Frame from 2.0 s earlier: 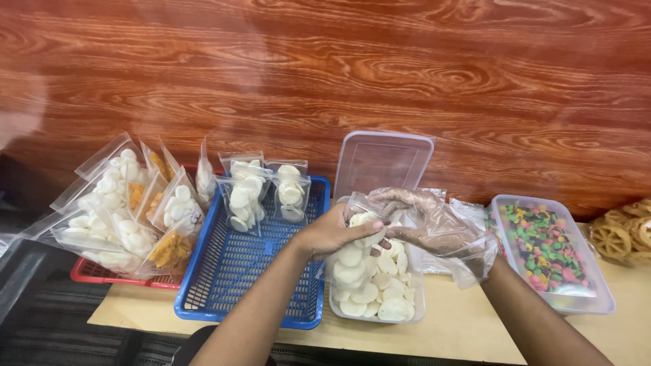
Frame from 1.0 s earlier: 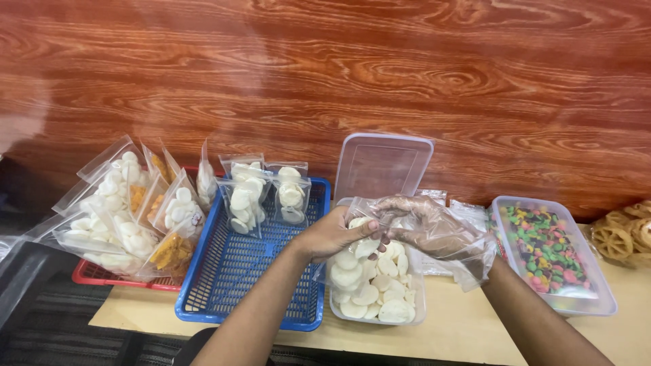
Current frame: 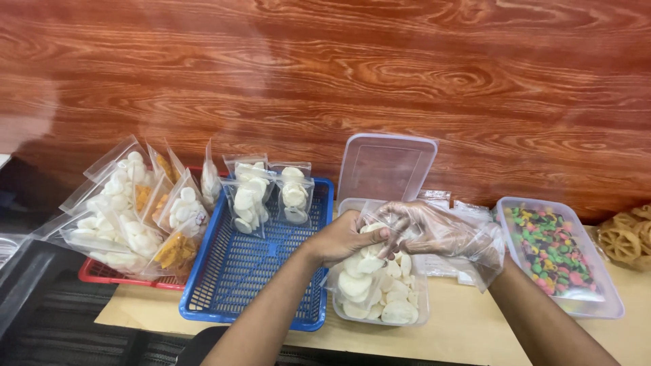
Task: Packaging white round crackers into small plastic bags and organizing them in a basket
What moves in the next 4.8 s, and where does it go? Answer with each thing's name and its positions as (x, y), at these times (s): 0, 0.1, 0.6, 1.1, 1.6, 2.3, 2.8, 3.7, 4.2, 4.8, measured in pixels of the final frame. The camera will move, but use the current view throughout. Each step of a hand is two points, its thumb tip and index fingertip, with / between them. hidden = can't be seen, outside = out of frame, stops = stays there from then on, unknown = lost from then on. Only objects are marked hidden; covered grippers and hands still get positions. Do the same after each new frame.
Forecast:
small zip bag filled with white crackers: (362, 256) (362, 256) (373, 252) (372, 249) (368, 244) (368, 240) (369, 243) (371, 244) (370, 244) (376, 236)
left hand: (397, 232)/(392, 238) (396, 232)/(392, 239) (373, 252)/(382, 234) (384, 265)/(395, 231) (390, 240)/(391, 228) (384, 200)/(386, 216) (383, 210)/(379, 201) (380, 211)/(380, 206) (383, 215)/(381, 209) (376, 206)/(376, 199)
right hand: (394, 253)/(362, 228) (395, 252)/(363, 226) (392, 239)/(382, 217) (391, 228)/(389, 210) (393, 224)/(385, 200) (389, 216)/(385, 185) (390, 211)/(395, 191) (386, 212)/(392, 189) (384, 216)/(389, 195) (391, 206)/(398, 187)

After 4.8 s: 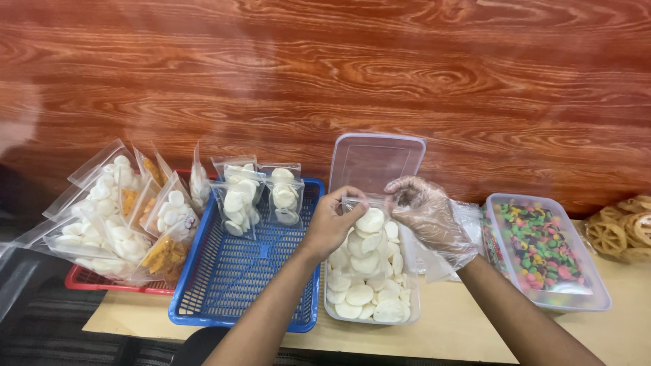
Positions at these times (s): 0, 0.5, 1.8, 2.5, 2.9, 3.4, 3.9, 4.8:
small zip bag filled with white crackers: (366, 236) (367, 239) (370, 237) (375, 236) (379, 238) (370, 235) (373, 227) (310, 201)
left hand: (365, 206)/(365, 198) (370, 207)/(369, 205) (371, 207)/(368, 204) (370, 206)/(369, 203) (373, 209)/(372, 205) (363, 207)/(362, 207) (362, 205)/(357, 195) (312, 225)/(290, 209)
right hand: (381, 205)/(387, 186) (373, 210)/(377, 191) (375, 209)/(381, 189) (378, 207)/(383, 190) (375, 210)/(378, 193) (377, 215)/(373, 202) (389, 202)/(385, 192) (335, 183)/(330, 175)

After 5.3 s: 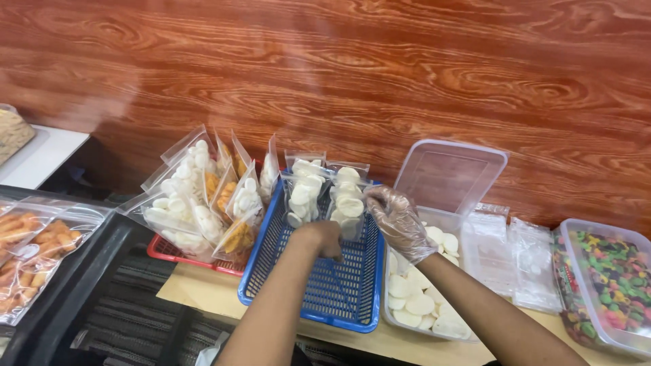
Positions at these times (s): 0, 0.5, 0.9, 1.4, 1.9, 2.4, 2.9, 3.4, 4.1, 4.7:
small zip bag filled with white crackers: (348, 209) (345, 206) (344, 208) (347, 211) (347, 209) (345, 209) (346, 208) (236, 222) stops
left hand: (339, 260)/(334, 249) (344, 264)/(346, 245) (346, 267)/(348, 245) (345, 267)/(346, 248) (341, 264)/(340, 243) (344, 267)/(344, 244) (348, 269)/(340, 256) (386, 276)/(363, 267) (421, 261)/(426, 242) (419, 254)/(418, 249)
right hand: (367, 196)/(361, 190) (363, 202)/(359, 191) (364, 204)/(369, 194) (370, 210)/(369, 197) (361, 212)/(359, 200) (362, 204)/(362, 196) (377, 209)/(369, 198) (380, 205)/(376, 200) (414, 210)/(416, 198) (396, 204)/(404, 195)

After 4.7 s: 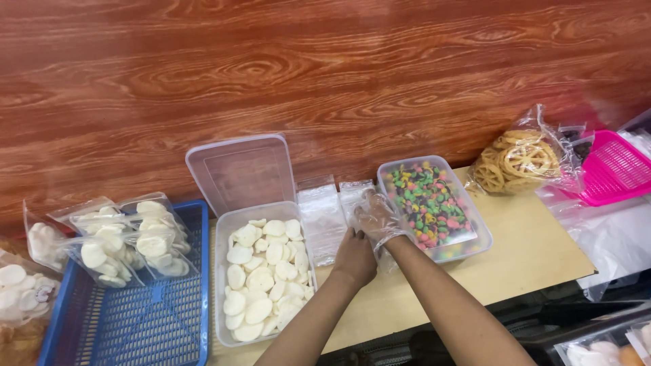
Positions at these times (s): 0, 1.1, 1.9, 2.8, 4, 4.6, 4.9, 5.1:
small clear zip bag: (359, 211) (396, 214) (374, 231) (376, 231) (372, 231) (373, 230) (363, 224) (369, 228)
left hand: (375, 254)/(374, 250) (376, 212)/(376, 208) (343, 241)/(373, 186) (388, 263)/(382, 207) (360, 262)/(370, 211) (383, 256)/(373, 218) (372, 250)/(360, 213) (378, 254)/(378, 222)
right hand: (355, 207)/(362, 198) (416, 191)/(403, 186) (384, 223)/(382, 204) (381, 229)/(377, 214) (392, 227)/(387, 218) (389, 227)/(384, 217) (393, 229)/(382, 217) (373, 236)/(366, 227)

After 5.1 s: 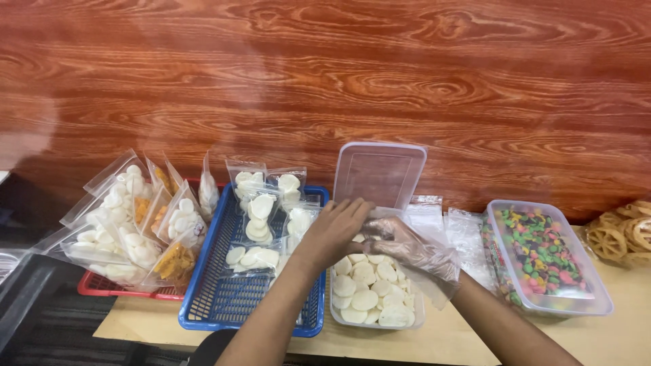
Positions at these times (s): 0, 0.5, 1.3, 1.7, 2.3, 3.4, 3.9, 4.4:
small clear zip bag: (358, 224) (358, 223) (351, 223) (350, 221) (350, 220) (344, 228) (348, 222) (352, 219)
white round cracker: hidden hidden hidden hidden hidden (373, 241) (378, 212) (356, 217)
left hand: (367, 246)/(366, 215) (358, 246)/(365, 207) (337, 248)/(340, 211) (338, 240)/(334, 210) (349, 240)/(347, 205) (348, 245)/(340, 214) (348, 241)/(344, 206) (352, 236)/(345, 203)
right hand: (363, 231)/(356, 223) (364, 234)/(353, 221) (372, 226)/(361, 211) (374, 224)/(364, 209) (374, 227)/(364, 212) (372, 250)/(368, 234) (386, 210)/(388, 199) (368, 215)/(371, 202)

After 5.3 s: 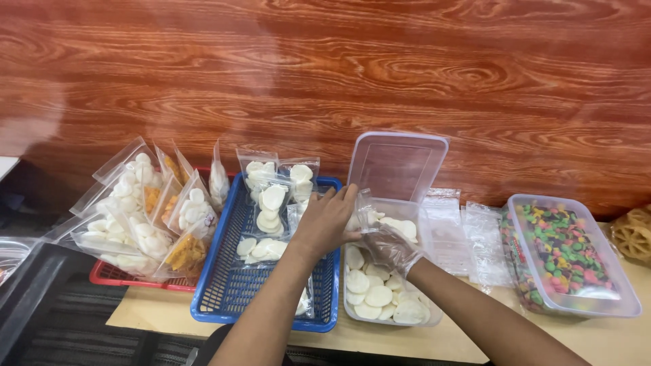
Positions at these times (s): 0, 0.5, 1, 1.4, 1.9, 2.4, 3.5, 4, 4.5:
white round cracker: hidden (391, 209) (372, 213) hidden hidden hidden hidden hidden hidden
left hand: (363, 235)/(352, 197) (359, 229)/(353, 196) (367, 236)/(362, 199) (363, 229)/(355, 198) (363, 234)/(356, 200) (361, 236)/(357, 196) (371, 233)/(362, 202) (379, 242)/(358, 199) (362, 234)/(359, 203)
right hand: (367, 244)/(368, 229) (389, 214)/(394, 198) (382, 205)/(386, 194) (396, 236)/(395, 218) (402, 245)/(398, 235) (396, 208)/(394, 198) (399, 215)/(393, 202) (400, 244)/(398, 220) (395, 233)/(400, 234)

